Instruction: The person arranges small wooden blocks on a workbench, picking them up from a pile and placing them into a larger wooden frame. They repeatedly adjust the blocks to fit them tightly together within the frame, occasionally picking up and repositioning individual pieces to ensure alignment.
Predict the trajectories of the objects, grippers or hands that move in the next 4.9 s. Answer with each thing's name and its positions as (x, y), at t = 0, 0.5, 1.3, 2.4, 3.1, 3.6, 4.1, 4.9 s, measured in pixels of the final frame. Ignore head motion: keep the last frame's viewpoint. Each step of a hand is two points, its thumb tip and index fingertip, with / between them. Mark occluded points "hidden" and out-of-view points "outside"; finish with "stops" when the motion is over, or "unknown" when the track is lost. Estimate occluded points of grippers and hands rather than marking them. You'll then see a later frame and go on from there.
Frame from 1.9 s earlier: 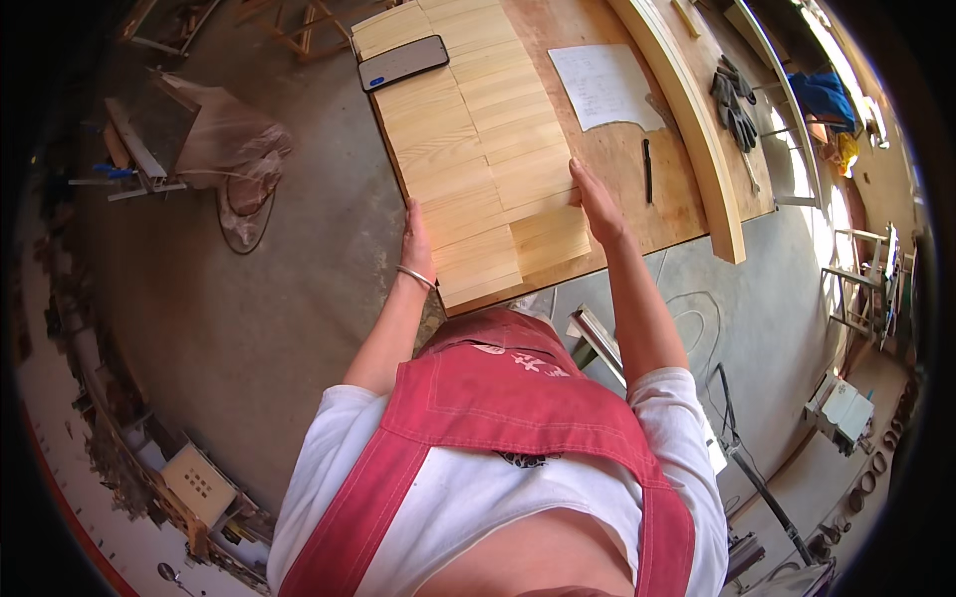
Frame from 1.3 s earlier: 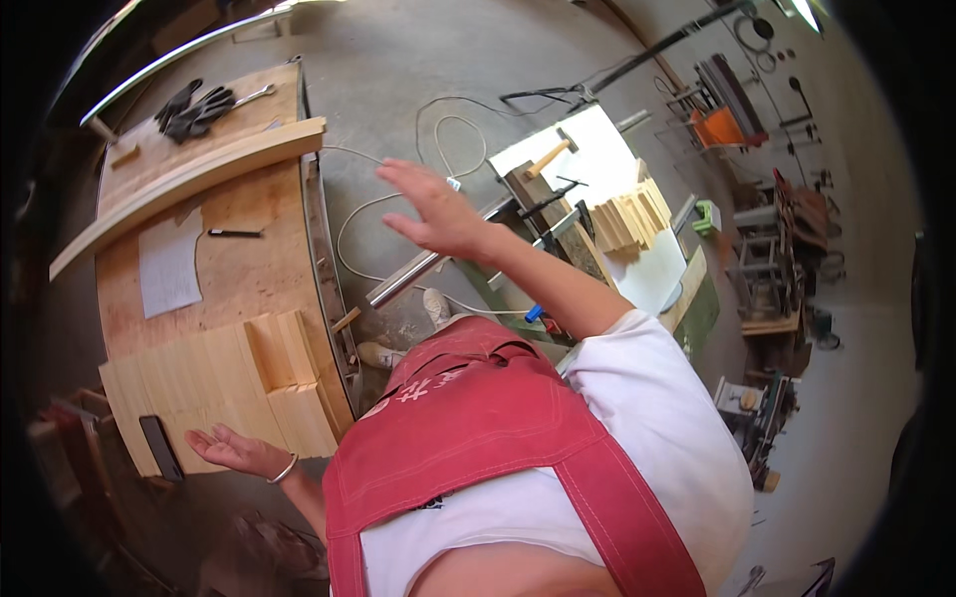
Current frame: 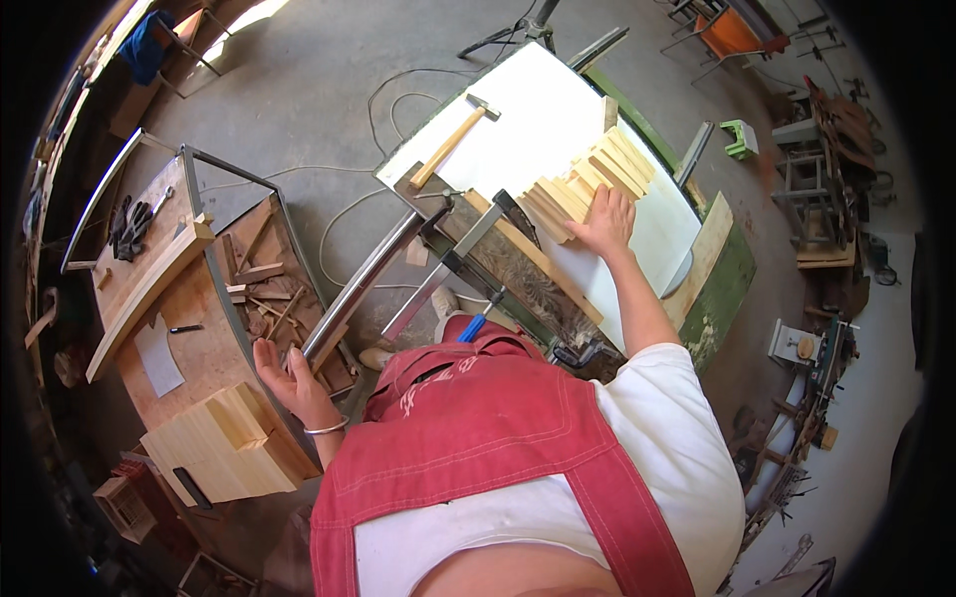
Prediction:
bunch of small wooden blocks: (586, 188) (585, 188) (580, 184) (239, 427) (249, 413) (251, 404) stops
left hand: (293, 352)/(261, 340) (306, 352)/(275, 341) (321, 343)/(292, 322) (280, 448)/(282, 434) (275, 421)/(274, 407) (272, 412)/(274, 404) (271, 407)/(272, 397) (280, 493)/(280, 505)
right hand: (573, 223)/(602, 190) (571, 226)/(603, 192) (572, 218)/(611, 166) (252, 395)/(214, 409) (254, 399)/(224, 416) (228, 391)/(226, 364) (221, 394)/(225, 373) (217, 382)/(221, 380)

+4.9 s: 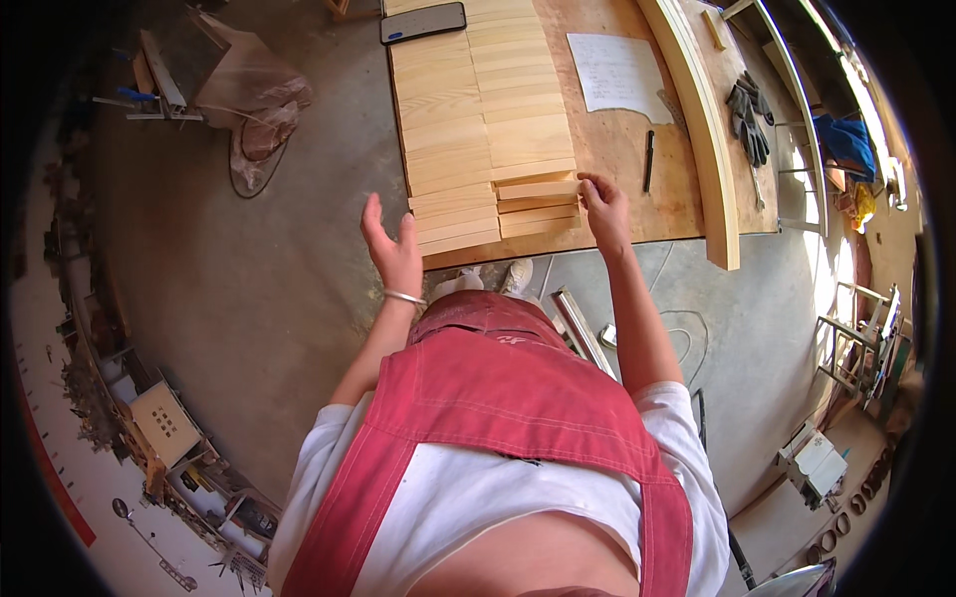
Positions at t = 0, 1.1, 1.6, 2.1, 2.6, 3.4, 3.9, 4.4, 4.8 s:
bunch of small wooden blocks: (538, 206) (538, 205) (548, 206) (543, 201) (546, 202) (540, 198) (539, 203) (524, 175) (535, 190)
left hand: (412, 216)/(385, 197) (483, 218)/(470, 178) (536, 231)/(545, 178) (527, 230)/(536, 191) (530, 223)/(541, 177) (523, 203)/(531, 176) (512, 192)/(520, 178) (400, 176)/(417, 172) (387, 161)/(388, 152)
right hand: (583, 180)/(577, 176) (574, 241)/(574, 229) (539, 249)/(535, 240) (534, 244)/(530, 235) (535, 233)/(530, 230) (540, 228)/(536, 222) (563, 220)/(566, 211) (557, 184)/(566, 171) (582, 194)/(609, 187)

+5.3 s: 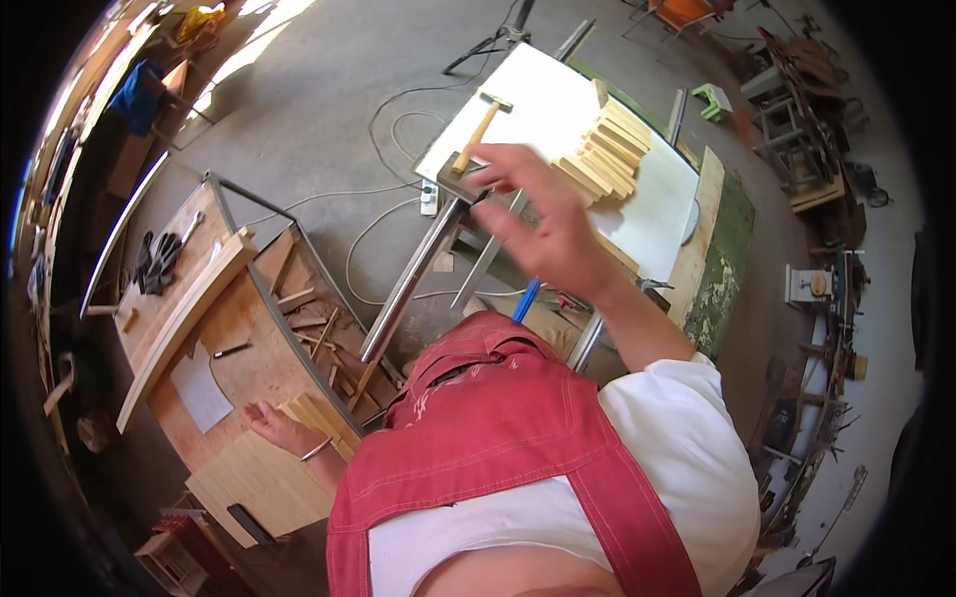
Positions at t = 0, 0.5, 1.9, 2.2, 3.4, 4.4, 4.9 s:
left hand: (259, 407)/(247, 406) (318, 338)/(299, 337) (560, 139)/(553, 157) (571, 153)/(565, 172) (583, 147)/(567, 149) (560, 231)/(549, 216) (562, 237)/(553, 223)
right hand: (484, 209)/(478, 157) (623, 190)/(637, 166) (638, 193)/(615, 196) (638, 194)/(616, 194) (640, 200)/(636, 204) (599, 208)/(609, 184) (595, 214)/(604, 197)

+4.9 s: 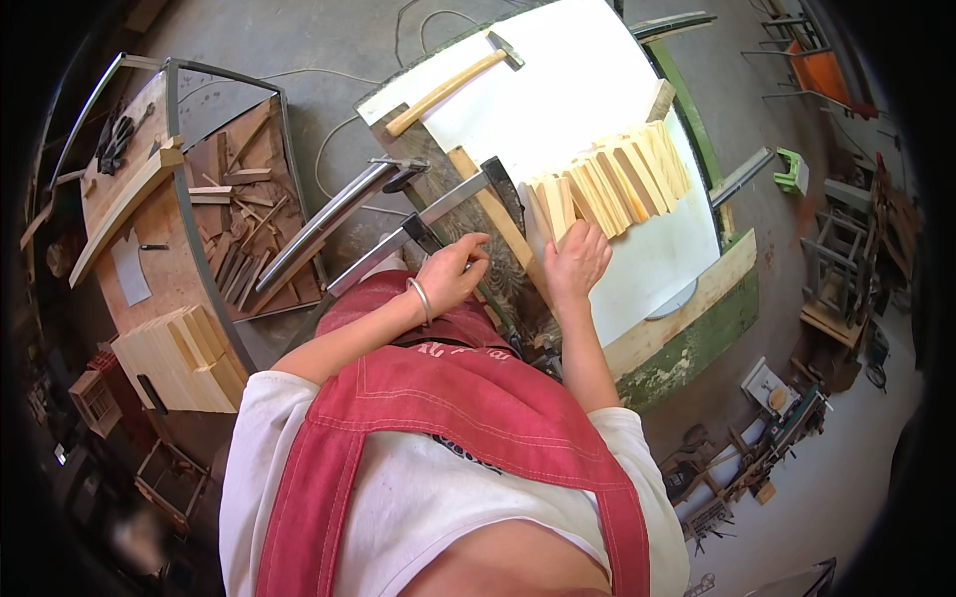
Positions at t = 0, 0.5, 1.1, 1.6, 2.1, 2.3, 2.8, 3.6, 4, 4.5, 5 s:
small wooden block: (568, 203) (563, 203) (540, 223) (290, 296) (218, 363) (211, 368) (205, 336) (207, 328) (202, 334) (184, 342) (184, 344)
small wooden block: (554, 207) (553, 207) (534, 218) (321, 271) (239, 346) (230, 355) (200, 415) (210, 410) (212, 408) (223, 409) (218, 394)
small wooden block: (541, 212) (540, 210) (511, 223) (296, 289) (227, 360) (220, 370) (197, 430) (204, 424) (206, 423) (214, 425) (209, 409)
left hand: (483, 263)/(485, 239) (476, 263)/(479, 238) (464, 275)/(460, 236) (314, 314)/(312, 277) (221, 364)/(228, 342) (216, 368)/(219, 352) (191, 418)/(191, 411) (202, 415)/(201, 409) (203, 415)/(203, 407) (212, 417)/(212, 409) (202, 409)/(212, 389)
right hand: (554, 243)/(575, 231) (549, 239)/(574, 219) (514, 260)/(538, 230) (315, 336)/(315, 288) (240, 361)/(241, 347) (227, 368)/(228, 351) (211, 339)/(221, 331) (212, 332)/(232, 319) (203, 326)/(220, 324) (187, 336)/(200, 333) (195, 367)/(205, 361)

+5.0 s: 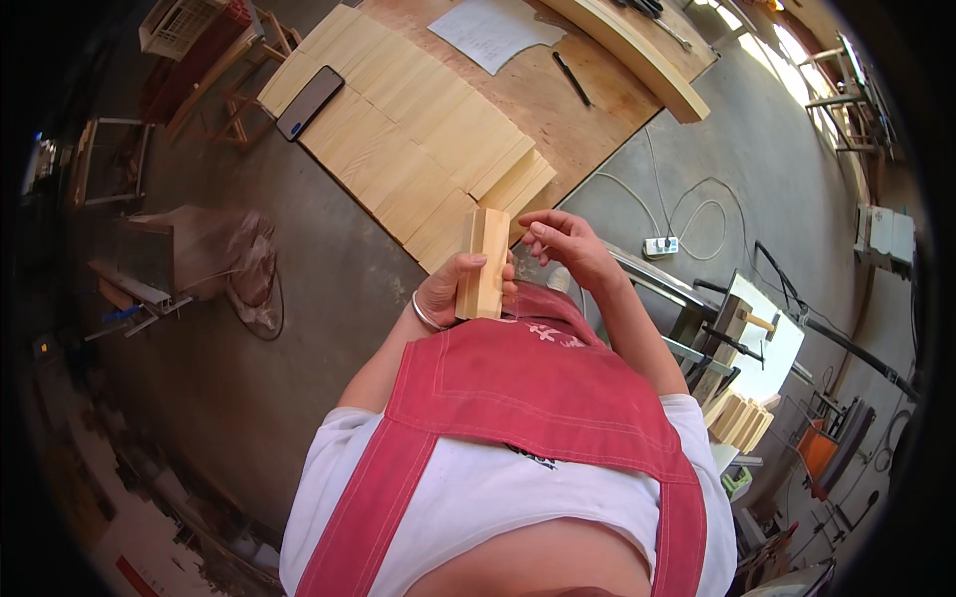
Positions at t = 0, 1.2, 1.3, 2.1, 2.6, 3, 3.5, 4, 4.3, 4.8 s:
small wooden block: (493, 263) (537, 254) (538, 243) (526, 186) (516, 193) stops
small wooden block: (472, 261) (530, 234) (524, 217) (520, 164) (440, 213) (413, 289) (418, 271) (399, 281) (365, 277) (468, 165)
left hand: (482, 257)/(507, 255) (539, 245)/(540, 235) (539, 229)/(538, 220) (515, 178)/(508, 162) (449, 215)/(440, 223) (408, 265)/(417, 267) (406, 249)/(417, 242) (385, 260)/(396, 258) (351, 254)/(357, 250) (490, 138)/(491, 133)
right hand: (535, 223)/(525, 224) (566, 216)/(562, 220) (569, 205)/(565, 217) (544, 149)/(545, 164) (546, 176)/(556, 164) (540, 155)/(536, 147) (533, 140)/(526, 136) (571, 163)/(569, 165) (525, 241)/(519, 233) (581, 298)/(584, 286)

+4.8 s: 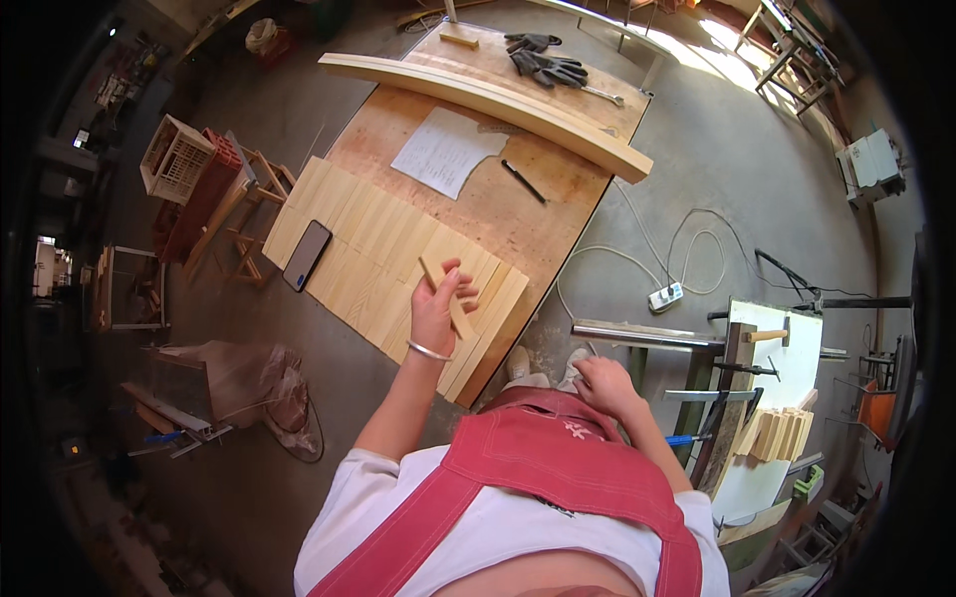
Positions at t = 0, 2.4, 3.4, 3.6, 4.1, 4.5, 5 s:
white paper sheet: (447, 149) (447, 149) (438, 152) (445, 143) (494, 48) (534, 62) (559, 58)
black pen: (523, 181) (523, 181) (507, 177) (540, 146) (601, 108) (619, 98) (619, 98)
small wooden block: (442, 297) (513, 107) (399, 191) (405, 194) (449, 113) (495, 91) (551, 131)
left hand: (453, 269)/(454, 262) (526, 79)/(519, 99) (420, 188)/(403, 200) (413, 172)/(412, 177) (449, 86)/(448, 89) (501, 72)/(501, 78) (536, 106)/(556, 107)

